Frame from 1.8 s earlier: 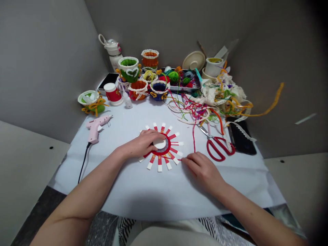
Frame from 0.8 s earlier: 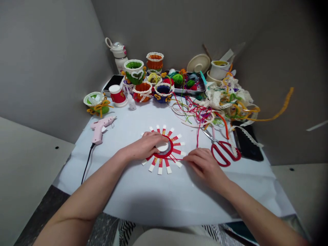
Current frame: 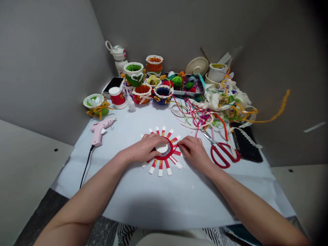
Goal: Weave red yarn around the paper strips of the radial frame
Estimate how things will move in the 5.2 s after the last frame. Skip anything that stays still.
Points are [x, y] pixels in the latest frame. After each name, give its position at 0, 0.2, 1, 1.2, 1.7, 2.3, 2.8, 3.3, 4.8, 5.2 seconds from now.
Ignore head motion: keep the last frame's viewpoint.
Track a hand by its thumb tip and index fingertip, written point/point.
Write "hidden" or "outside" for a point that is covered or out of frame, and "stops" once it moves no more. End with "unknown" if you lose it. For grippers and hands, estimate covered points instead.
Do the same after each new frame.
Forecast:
red yarn strand: [196, 135] [195, 134] [194, 141] [194, 134] [193, 136] [196, 148] [196, 149] [194, 147] [193, 149] [194, 133]
left hand: [161, 153]/[170, 146] [163, 154]/[169, 143] [155, 151]/[168, 147] stops
right hand: [180, 144]/[177, 147] [181, 145]/[178, 147] [187, 158]/[182, 160] [181, 146]/[178, 148] [184, 152]/[180, 153] [192, 170]/[185, 170] [193, 173]/[185, 172] [191, 169]/[184, 167] [190, 173]/[183, 172] [181, 146]/[178, 149]

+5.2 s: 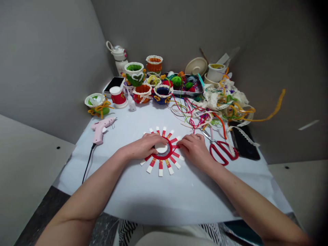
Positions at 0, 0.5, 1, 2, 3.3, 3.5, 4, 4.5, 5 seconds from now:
red yarn strand: [194, 131] [193, 128] [194, 141] [195, 133] [196, 134] [195, 133] [195, 135] [197, 148] [196, 134]
right hand: [181, 144]/[179, 147] [178, 144]/[176, 146] [183, 161]/[179, 164] [179, 143]/[176, 146] [184, 148]/[181, 151] [180, 143]/[177, 146] [184, 152]/[179, 153] [188, 174]/[180, 173] [181, 146]/[178, 148]

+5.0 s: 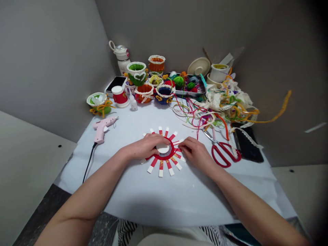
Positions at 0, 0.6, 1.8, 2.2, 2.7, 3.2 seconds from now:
red yarn strand: [198, 135] [197, 138] [198, 135] [199, 140] [200, 142] [198, 134]
left hand: [157, 150]/[170, 147] [159, 149]/[171, 145] [166, 155]/[171, 142] [158, 149]/[172, 144] [158, 149]/[172, 145] [167, 154]/[172, 141]
right hand: [182, 147]/[179, 149] [188, 157]/[183, 157] [182, 147]/[178, 149] [189, 162]/[183, 162] [191, 161]/[185, 162] [184, 146]/[181, 148]

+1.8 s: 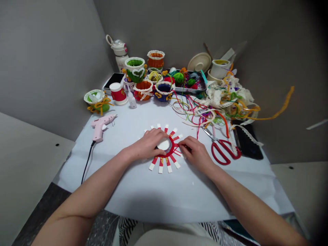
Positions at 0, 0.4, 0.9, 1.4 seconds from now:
red yarn strand: [198, 133] [199, 138] [200, 140] [198, 132]
left hand: [166, 153]/[171, 140] [158, 147]/[172, 142] [158, 148]/[172, 143] [167, 153]/[171, 140]
right hand: [182, 145]/[178, 147] [189, 160]/[182, 160] [191, 159]/[185, 160] [184, 144]/[181, 146]

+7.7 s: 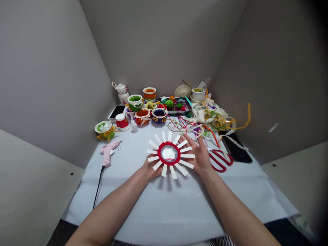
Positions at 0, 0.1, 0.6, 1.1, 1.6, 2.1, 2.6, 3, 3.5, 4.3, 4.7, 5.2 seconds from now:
red and white radial paper cup frame: [169, 154] [169, 155] [168, 159] [168, 158] [169, 158] [168, 159] [168, 161] [170, 165] [170, 165] [171, 159] stops
left hand: [163, 146]/[167, 145] [163, 143]/[171, 145] [143, 134]/[155, 135] [155, 138]/[160, 136] [163, 145]/[166, 138] [167, 157]/[169, 142] [169, 158]/[169, 145] [163, 147]/[164, 140] [150, 195]/[143, 155] [171, 188]/[160, 145] [176, 179]/[161, 146] [175, 176]/[165, 148]
right hand: [197, 135]/[185, 134] [197, 136]/[185, 134] [192, 139]/[181, 137] [187, 140]/[179, 137] [179, 147]/[173, 137] [167, 164]/[167, 140] [164, 175]/[165, 141] [187, 157]/[182, 134] [191, 190]/[195, 151] [183, 189]/[184, 143] [179, 175]/[184, 142] [175, 170]/[176, 143]

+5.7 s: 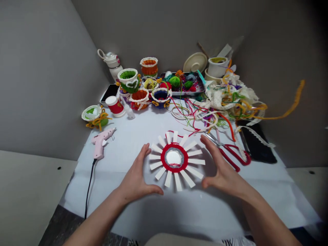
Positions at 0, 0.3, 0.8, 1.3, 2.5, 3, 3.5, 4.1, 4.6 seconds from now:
red and white radial paper cup frame: [174, 158] [174, 158] [174, 158] [175, 159] [174, 159] [174, 159] [174, 159] [174, 163] [168, 166]
left hand: [162, 193]/[144, 144] [167, 190]/[148, 154] [194, 232]/[210, 228] [201, 222]/[211, 196] outside/[226, 239] [159, 192]/[140, 149] [146, 150]/[140, 127] [171, 150]/[175, 146] [163, 152]/[164, 147]
right hand: [195, 180]/[205, 137] [199, 189]/[212, 144] [184, 112]/[165, 121] [175, 128]/[157, 136] [199, 135]/[172, 125] [234, 139]/[211, 129] [209, 130]/[192, 126] [184, 143]/[177, 138] [183, 154]/[180, 156]

